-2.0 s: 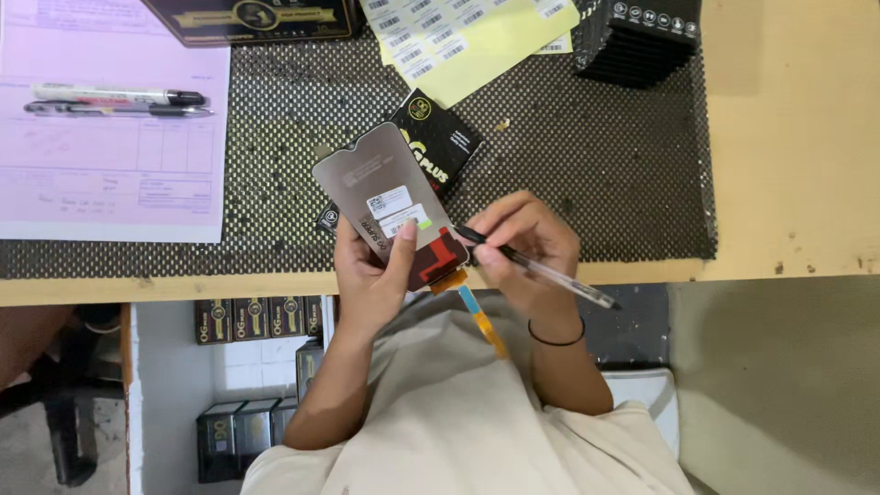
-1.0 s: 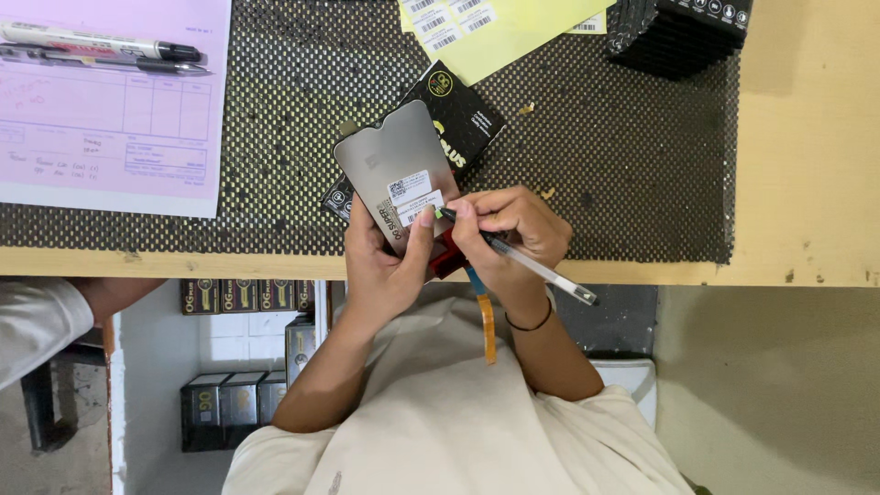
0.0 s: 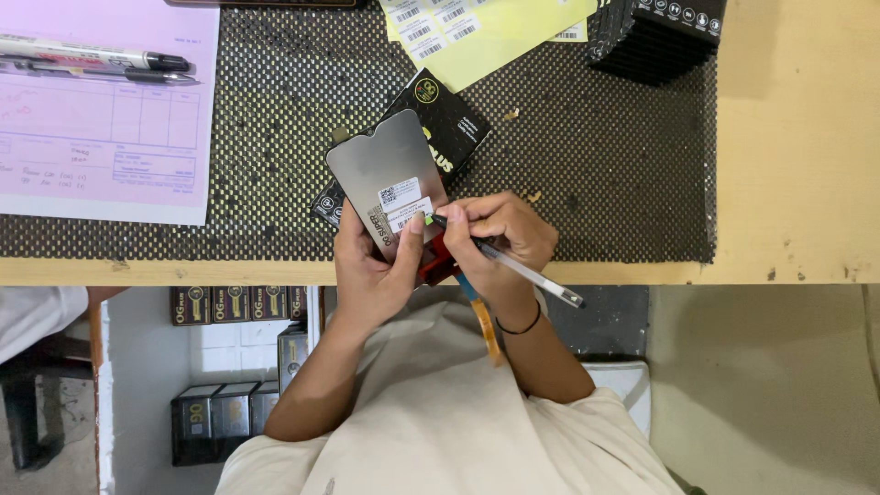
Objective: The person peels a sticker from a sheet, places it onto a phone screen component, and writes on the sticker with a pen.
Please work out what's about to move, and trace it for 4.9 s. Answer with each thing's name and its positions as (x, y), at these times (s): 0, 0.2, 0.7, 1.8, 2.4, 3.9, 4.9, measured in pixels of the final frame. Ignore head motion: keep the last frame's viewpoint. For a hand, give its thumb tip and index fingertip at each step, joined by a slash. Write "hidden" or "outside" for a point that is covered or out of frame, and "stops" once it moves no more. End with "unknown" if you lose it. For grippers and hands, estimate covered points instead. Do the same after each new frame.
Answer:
clear pen with black grip: (512, 263) (516, 265) (512, 267) (575, 163) stops
phone screen with two white stickers: (392, 194) (393, 195) (395, 194) (397, 191) (396, 195) (502, 251) outside
flat black OG Plus box: (424, 138) (424, 138) (424, 138) (424, 138) (424, 138) (424, 138) (509, 64)
left hand: (418, 221)/(397, 201) (421, 224)/(400, 204) (417, 226)/(399, 207) (422, 226)/(393, 190) (417, 226)/(390, 188) (491, 286)/(479, 264) (506, 122)/outside
right hand: (453, 212)/(470, 249) (456, 213)/(476, 251) (457, 210)/(472, 251) (469, 364)/(472, 370) (492, 331)/(486, 330) (556, 253)/(602, 175) outside

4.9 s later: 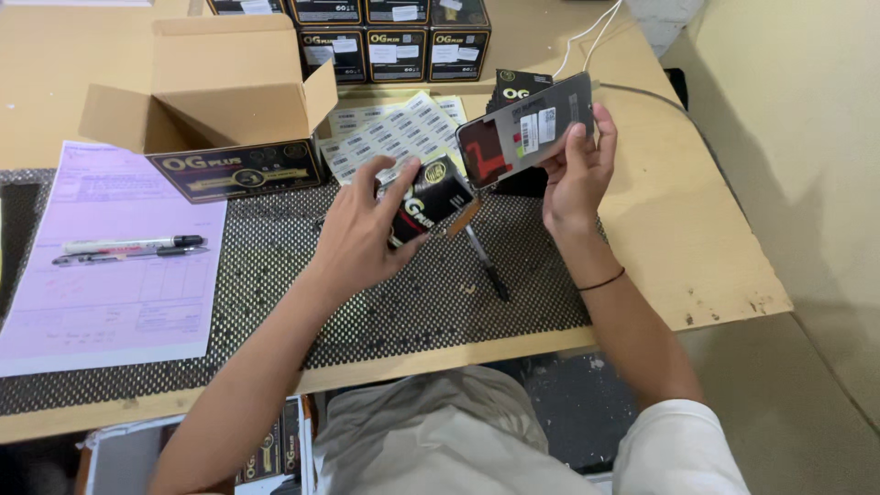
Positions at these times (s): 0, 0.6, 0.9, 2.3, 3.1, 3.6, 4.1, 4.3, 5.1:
flat black OG Plus box: (417, 209) (396, 216) (358, 177) hidden hidden hidden hidden hidden hidden
flat black OG Plus box: (523, 91) (523, 91) (523, 91) (424, 269) (397, 277) (340, 295) stops
phone screen with printed protective film: hidden hidden hidden hidden (465, 202) (451, 257) (440, 272) (437, 277) (414, 267)
left hand: (424, 244)/(417, 168) (422, 257)/(393, 174) (350, 199)/(335, 168) (465, 314)/(391, 230) (442, 294)/(396, 237) (449, 323)/(445, 292) (460, 342)/(446, 312) (451, 342)/(438, 314) (436, 354)/(403, 315)
right hand: (585, 140)/(598, 118) (444, 232)/(443, 197) (463, 220)/(469, 176) (446, 312)/(461, 290) (510, 185)/(501, 193) (482, 198)/(473, 210) (465, 217)/(470, 213) (451, 253)/(456, 258) (564, 348)/(565, 346)

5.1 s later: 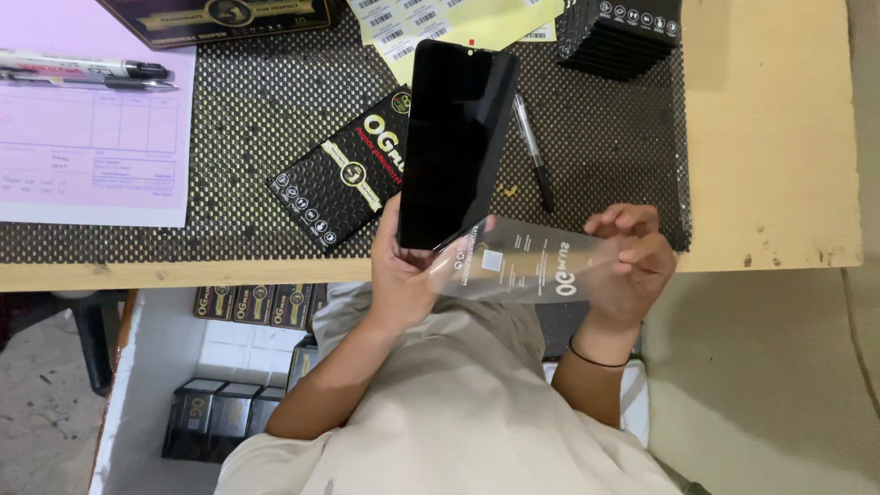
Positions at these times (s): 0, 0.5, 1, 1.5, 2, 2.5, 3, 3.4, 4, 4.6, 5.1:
phone screen with printed protective film: (455, 147) (468, 158) (470, 162) (457, 160) (459, 155) (480, 188) (486, 276) (480, 228) (444, 254) (428, 268) (482, 237)
left hand: (469, 260)/(435, 207) (463, 260)/(438, 210) (462, 263)/(438, 217) (459, 261)/(434, 214) (460, 263)/(437, 216) (465, 270)/(469, 225) (430, 292)/(454, 289) (412, 218)/(419, 234) (356, 210)/(390, 219) (334, 236)/(391, 229) (420, 269)/(451, 244)
right hand: (620, 274)/(619, 270) (614, 263)/(611, 262) (604, 257)/(600, 254) (594, 257)/(590, 257) (595, 256)/(591, 254) (624, 244)/(618, 250) (584, 201)/(576, 228) (599, 168)/(586, 188) (565, 232)/(567, 244) (543, 268)/(546, 274) (601, 285)/(606, 284)

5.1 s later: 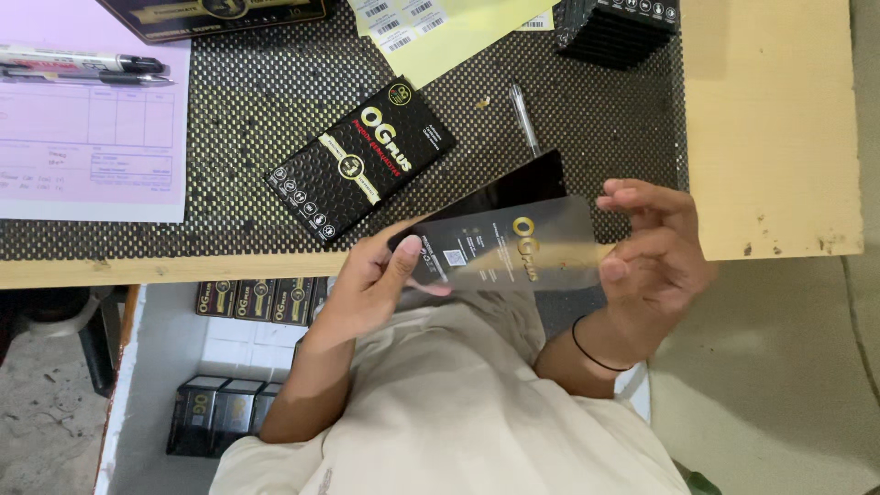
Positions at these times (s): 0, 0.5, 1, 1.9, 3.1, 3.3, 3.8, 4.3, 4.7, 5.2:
phone screen with printed protective film: (481, 217) (467, 183) (451, 172) (456, 183) (478, 204) (485, 220) (509, 206) (515, 223) (532, 246) (521, 235)
left hand: (418, 251)/(450, 226) (436, 286)/(420, 219) (433, 266)/(415, 195) (433, 254)/(422, 188) (433, 249)/(443, 207) (443, 258)/(454, 212) (477, 310)/(458, 203) (439, 259)/(468, 245) (452, 275)/(483, 252) (491, 272)/(493, 255)
right hand: (602, 262)/(607, 263) (600, 255)/(595, 252) (600, 238)/(595, 241) (501, 247)/(504, 244) (574, 203)/(569, 166) (552, 215)/(545, 198) (580, 207)/(570, 204) (588, 215)/(576, 204) (640, 284)/(575, 189) (550, 240)/(578, 220)

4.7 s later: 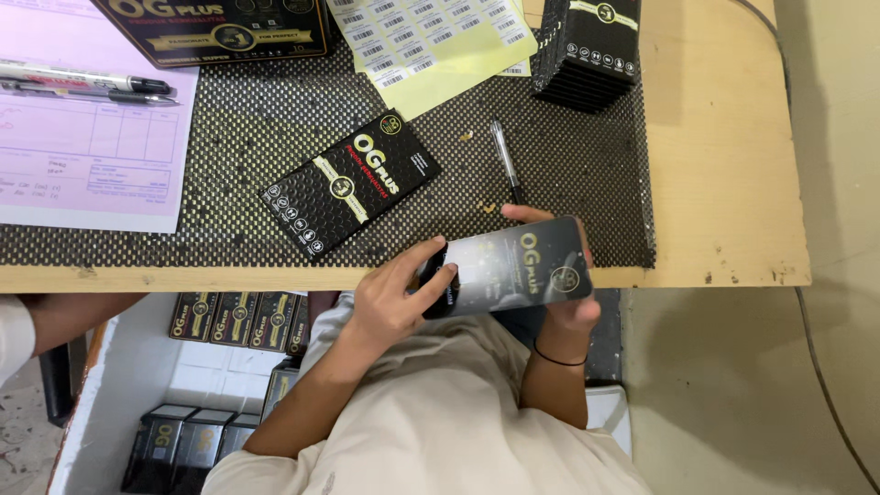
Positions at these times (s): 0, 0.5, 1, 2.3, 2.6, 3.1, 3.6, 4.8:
phone screen with printed protective film: (506, 268) (496, 258) (508, 238) (489, 200) (475, 187) (507, 208) (555, 192) (558, 202)
left hand: (431, 293)/(461, 273) (468, 291)/(470, 276) (475, 271)/(495, 241) (442, 227)/(447, 181) (474, 244)/(433, 161) (491, 286)/(475, 188) (516, 300)/(516, 263) (524, 286)/(529, 322)
right hand: (603, 305)/(546, 218) (524, 264)/(548, 246) (533, 254)/(551, 218) (502, 304)/(525, 290) (497, 332)/(494, 317) (521, 260)/(524, 220) (555, 242)/(543, 232) (563, 240)/(545, 240)

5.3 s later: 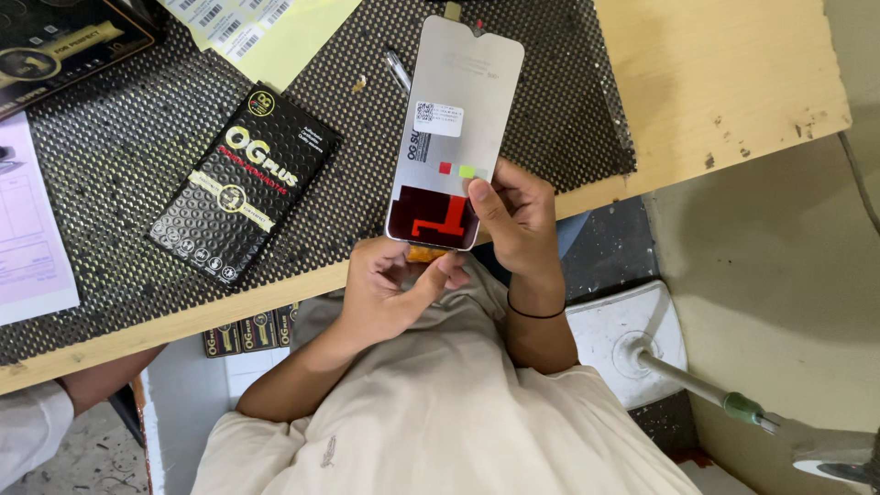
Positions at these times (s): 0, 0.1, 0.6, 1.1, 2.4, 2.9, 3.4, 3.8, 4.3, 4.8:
phone screen with printed protective film: (454, 135) (453, 135) (455, 136) (459, 135) (532, 84) (482, 123) (477, 121) (388, 165) (259, 16) outside
left hand: (454, 268)/(462, 271) (455, 268)/(462, 265) (456, 269)/(462, 253) (454, 266)/(460, 255) (491, 321)/(499, 317) (489, 276)/(501, 266) (327, 364)/(345, 317) (383, 263)/(400, 215) (332, 198)/(342, 193) (454, 316)/(442, 236)
right hand: (473, 184)/(461, 200) (472, 184)/(461, 205) (472, 191)/(465, 210) (471, 192)/(467, 210) (553, 136)/(538, 93) (507, 164)/(488, 141) (504, 148)/(489, 130) (431, 199)/(431, 204) (296, 65)/(275, 77) outside

